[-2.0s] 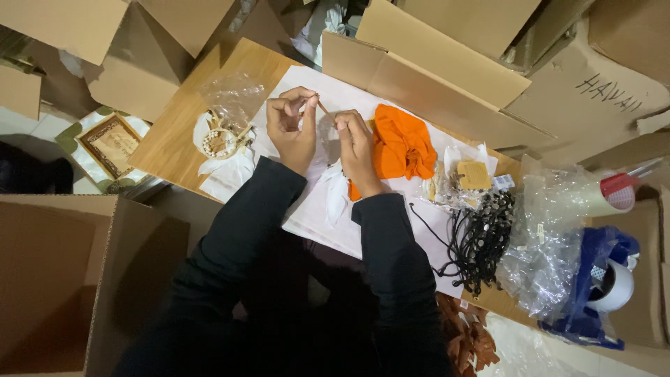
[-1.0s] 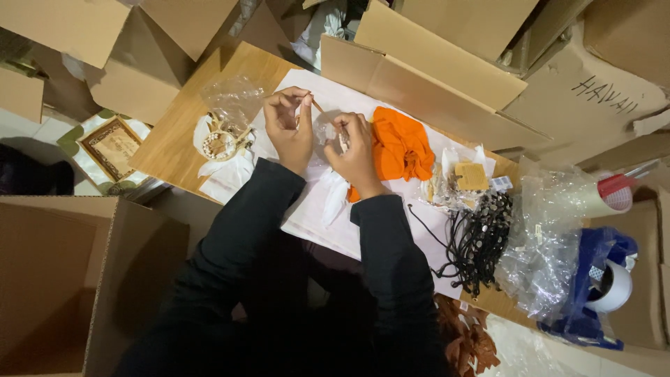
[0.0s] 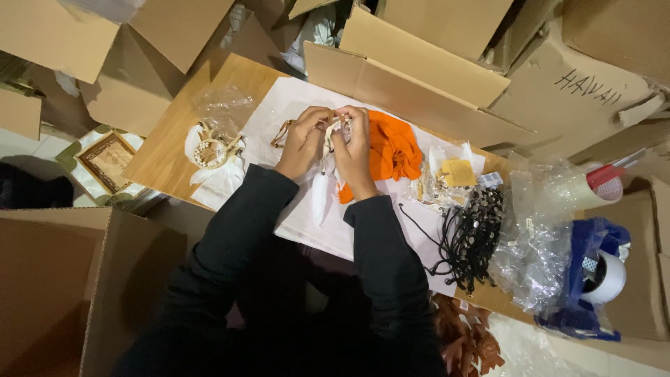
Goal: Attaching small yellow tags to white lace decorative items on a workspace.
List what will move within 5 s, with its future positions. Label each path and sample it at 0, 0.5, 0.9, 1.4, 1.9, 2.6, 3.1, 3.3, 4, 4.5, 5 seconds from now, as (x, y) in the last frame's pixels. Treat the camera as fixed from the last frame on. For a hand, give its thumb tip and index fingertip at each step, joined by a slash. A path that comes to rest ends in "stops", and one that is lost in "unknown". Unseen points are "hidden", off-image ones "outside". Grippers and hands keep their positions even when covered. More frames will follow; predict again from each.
white lace dreamcatcher with feathers: (333, 138) (328, 130) (332, 129) (310, 108) (300, 108) (330, 114) (333, 116) (331, 116) (347, 125) (341, 125) (334, 125)
left hand: (319, 125)/(336, 121) (333, 127)/(336, 110) (334, 124)/(343, 124) (298, 98)/(314, 98) (279, 97)/(292, 97) (317, 111)/(325, 114) (316, 114)/(324, 118) (313, 114)/(322, 117) (336, 142)/(355, 126) (340, 146)/(336, 103) (336, 131)/(331, 110)
right hand: (336, 134)/(338, 112) (333, 128)/(328, 110) (341, 121)/(344, 105) (319, 130)/(331, 106) (317, 141)/(313, 128) (348, 128)/(353, 111) (339, 119)/(345, 114) (328, 119)/(341, 114) (369, 112)/(359, 114) (351, 116)/(347, 120) (357, 121)/(352, 127)

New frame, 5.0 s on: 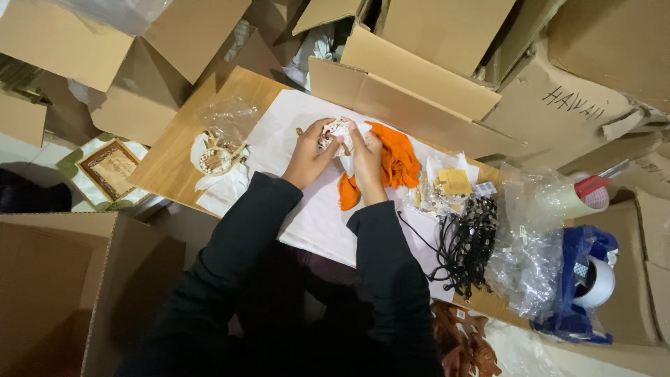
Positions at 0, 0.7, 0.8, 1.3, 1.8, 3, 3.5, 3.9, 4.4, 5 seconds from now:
white lace dreamcatcher with feathers: (337, 134) (332, 137) (332, 137) (326, 126) (330, 130) (332, 140) (336, 139) (326, 123) (337, 138) (364, 125)
left hand: (340, 139)/(335, 119) (330, 129)/(330, 130) (328, 127)/(327, 130) (319, 116)/(319, 122) (324, 123)/(322, 127) (336, 131)/(334, 135) (329, 125)/(329, 130) (315, 115)/(316, 117) (334, 140)/(333, 120) (326, 127)/(321, 112)
right hand: (359, 131)/(354, 136) (353, 120)/(353, 125) (350, 128)/(353, 133) (338, 151)/(340, 110) (345, 137)/(344, 108) (335, 161)/(329, 119) (331, 162)/(334, 117) (337, 139)/(341, 125) (328, 167)/(333, 121) (360, 134)/(366, 121)

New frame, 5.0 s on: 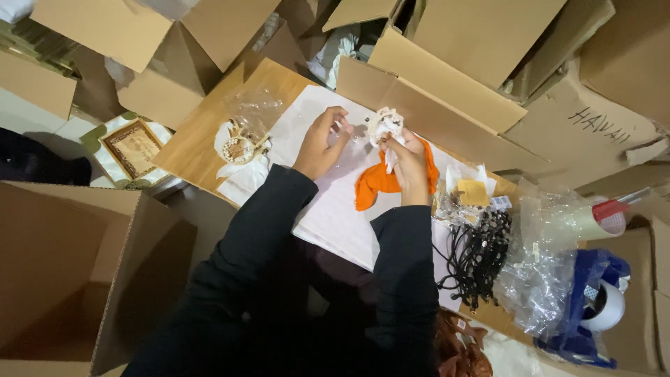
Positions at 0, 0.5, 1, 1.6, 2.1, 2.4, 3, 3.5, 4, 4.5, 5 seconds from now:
small brown cord loop: (324, 134) (324, 134) (296, 120) (316, 150) (305, 136) (234, 139) hidden hidden hidden hidden hidden
clear plastic bag: hidden (323, 146) (323, 146) (323, 146) (323, 146) (323, 146) (323, 146) (332, 148) (340, 155) (347, 146) (348, 159)
left hand: (352, 129)/(347, 113) (331, 175)/(325, 152) (302, 138)/(298, 123) (312, 169)/(312, 157) (291, 154)/(298, 140) (240, 168)/(226, 136) (321, 182)/(311, 156) (312, 174)/(313, 170) (316, 171)/(318, 168) (329, 176)/(329, 176) (330, 174)/(327, 174)
right hand: (382, 138)/(389, 126) (416, 126)/(407, 121) (407, 129)/(403, 125) (393, 126)/(388, 123) (397, 128)/(391, 125) (396, 128)/(389, 126) (395, 127)/(390, 125) (393, 125)/(388, 126) (395, 124)/(389, 125) (394, 127)/(389, 126) (363, 141)/(376, 124)

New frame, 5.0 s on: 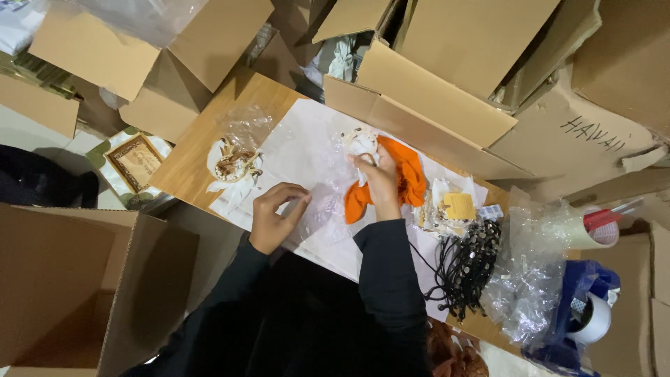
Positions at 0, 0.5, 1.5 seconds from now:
clear plastic bag: (327, 183) (320, 180) (323, 159)
left hand: (310, 197)/(308, 197) (281, 185)/(279, 187) (311, 183)/(299, 160)

